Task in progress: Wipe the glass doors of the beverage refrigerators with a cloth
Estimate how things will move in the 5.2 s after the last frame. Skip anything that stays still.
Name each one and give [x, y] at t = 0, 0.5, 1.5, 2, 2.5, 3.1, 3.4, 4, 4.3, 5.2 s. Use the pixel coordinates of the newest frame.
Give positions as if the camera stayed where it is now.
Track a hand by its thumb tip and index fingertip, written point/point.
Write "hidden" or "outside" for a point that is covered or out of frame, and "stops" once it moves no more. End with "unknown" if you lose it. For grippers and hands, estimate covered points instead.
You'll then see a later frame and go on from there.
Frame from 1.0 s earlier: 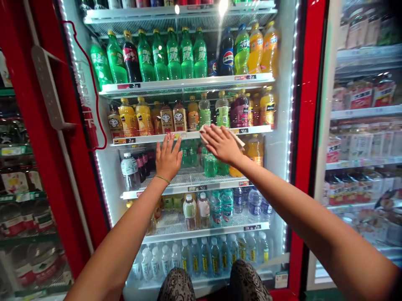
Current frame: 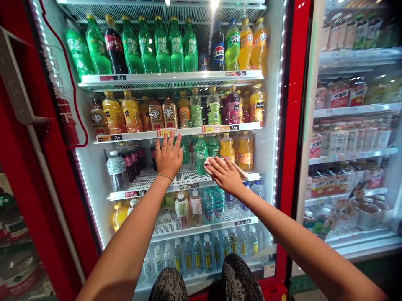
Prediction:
small pale cleaning cloth: [225, 166] [212, 159] [209, 161] [209, 157] [207, 164] [195, 151] [193, 157] [192, 151] [188, 150] [190, 157]
right hand: [211, 174]/[205, 163] [216, 169]/[208, 159] [215, 169]/[208, 159] [214, 169]/[208, 158] [212, 170]/[205, 159] [200, 163]/[194, 151] [198, 164]/[191, 153] [198, 162]/[191, 151] [193, 161]/[185, 150] [190, 168]/[184, 155]

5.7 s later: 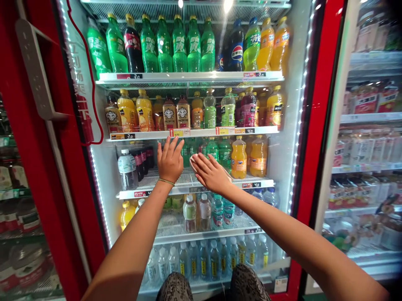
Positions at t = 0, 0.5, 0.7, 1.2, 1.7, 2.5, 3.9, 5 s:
small pale cleaning cloth: [196, 162] [210, 141] [200, 174] [283, 137] [285, 159] [143, 144] [250, 128] [216, 129]
left hand: [179, 154]/[184, 141] [185, 156]/[189, 141] [185, 156]/[190, 141] [208, 160]/[215, 145] [213, 162]/[221, 148] [110, 168]/[108, 152] [188, 153]/[191, 137] [187, 154]/[190, 138]
right hand: [198, 175]/[191, 161] [203, 156]/[202, 138] [202, 183]/[193, 171] [276, 144]/[284, 128] [276, 164]/[291, 152] [129, 151]/[120, 133] [244, 140]/[244, 125] [215, 142]/[211, 125]

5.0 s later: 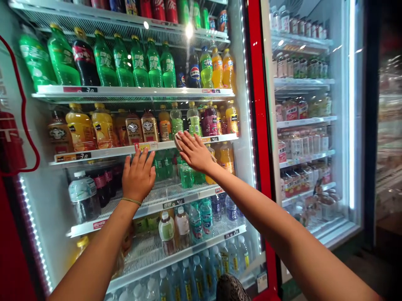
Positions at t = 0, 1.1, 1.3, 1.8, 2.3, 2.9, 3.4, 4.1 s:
small pale cleaning cloth: [181, 140] [208, 164] [172, 178] [189, 140] [173, 179] [170, 172] [166, 168] [176, 164]
left hand: [153, 168]/[155, 151] [157, 181]/[155, 166] [156, 181]/[155, 166] [155, 182]/[156, 166] [155, 182]/[155, 167] [155, 182]/[155, 166] [154, 181]/[152, 165] [154, 182]/[152, 166]
right hand: [181, 152]/[176, 137] [202, 173]/[209, 159] [170, 191]/[167, 174] [185, 153]/[182, 137] [181, 184]/[166, 177] [178, 174]/[168, 167] [176, 173]/[165, 166] [184, 170]/[174, 163]

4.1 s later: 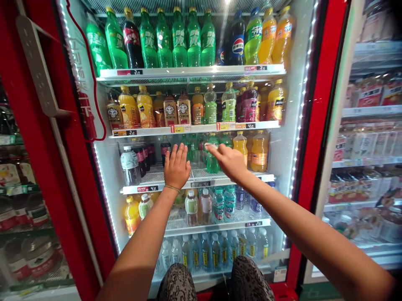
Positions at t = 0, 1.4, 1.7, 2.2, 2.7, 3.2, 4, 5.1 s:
small pale cleaning cloth: [209, 147] [229, 127] [218, 163] [275, 120] [225, 173] [290, 126] [232, 157] hidden
right hand: [217, 154]/[207, 147] [227, 141]/[223, 126] [218, 174]/[214, 161] [267, 132]/[269, 120] [228, 186]/[222, 174] [284, 137]/[283, 126] [238, 165]/[229, 157] unknown

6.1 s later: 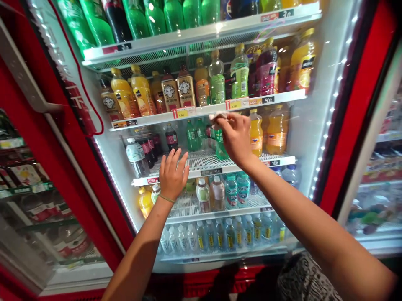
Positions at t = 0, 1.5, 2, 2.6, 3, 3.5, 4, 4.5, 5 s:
small pale cleaning cloth: [215, 118] [192, 153] [179, 169] [170, 144] [160, 189] [154, 167] [148, 200] [129, 221] [101, 147]
left hand: [185, 166]/[186, 153] [171, 173]/[165, 159] [168, 173]/[165, 161] [153, 178]/[148, 166] [139, 189]/[134, 178] [142, 204]/[140, 195] [135, 220]/[137, 208] [110, 227]/[113, 215] [118, 223]/[120, 211]
right hand: [222, 129]/[215, 120] [195, 162]/[190, 160] [187, 166]/[179, 162] [178, 153]/[167, 148] [165, 192]/[158, 189] [162, 179]/[152, 173] [157, 209]/[145, 206] [140, 224]/[130, 223] [120, 157]/[98, 152]

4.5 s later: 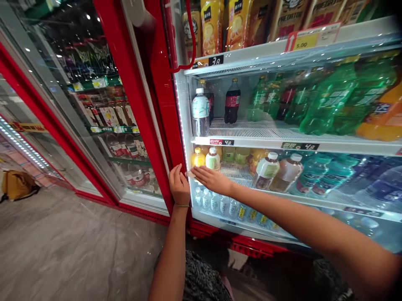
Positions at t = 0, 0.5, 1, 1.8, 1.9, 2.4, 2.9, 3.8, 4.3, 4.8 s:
small pale cleaning cloth: [192, 174] [187, 84] [206, 186] [236, 175] [238, 197] [333, 22] hidden [324, 84] hidden [337, 103]
left hand: [181, 174]/[181, 164] [187, 172]/[188, 162] [190, 174]/[192, 165] [214, 164]/[220, 153] [218, 164]/[226, 153] [261, 113]/[270, 92] [363, 93]/[395, 65] [276, 107]/[290, 82] [279, 108]/[292, 82] [278, 108]/[289, 85]
right hand: [202, 179]/[192, 176] [202, 102]/[184, 90] [216, 191]/[204, 190] [247, 178]/[239, 180] [248, 198]/[244, 203] [343, 53]/[322, 47] outside [341, 97]/[322, 97] outside [337, 120]/[326, 115]

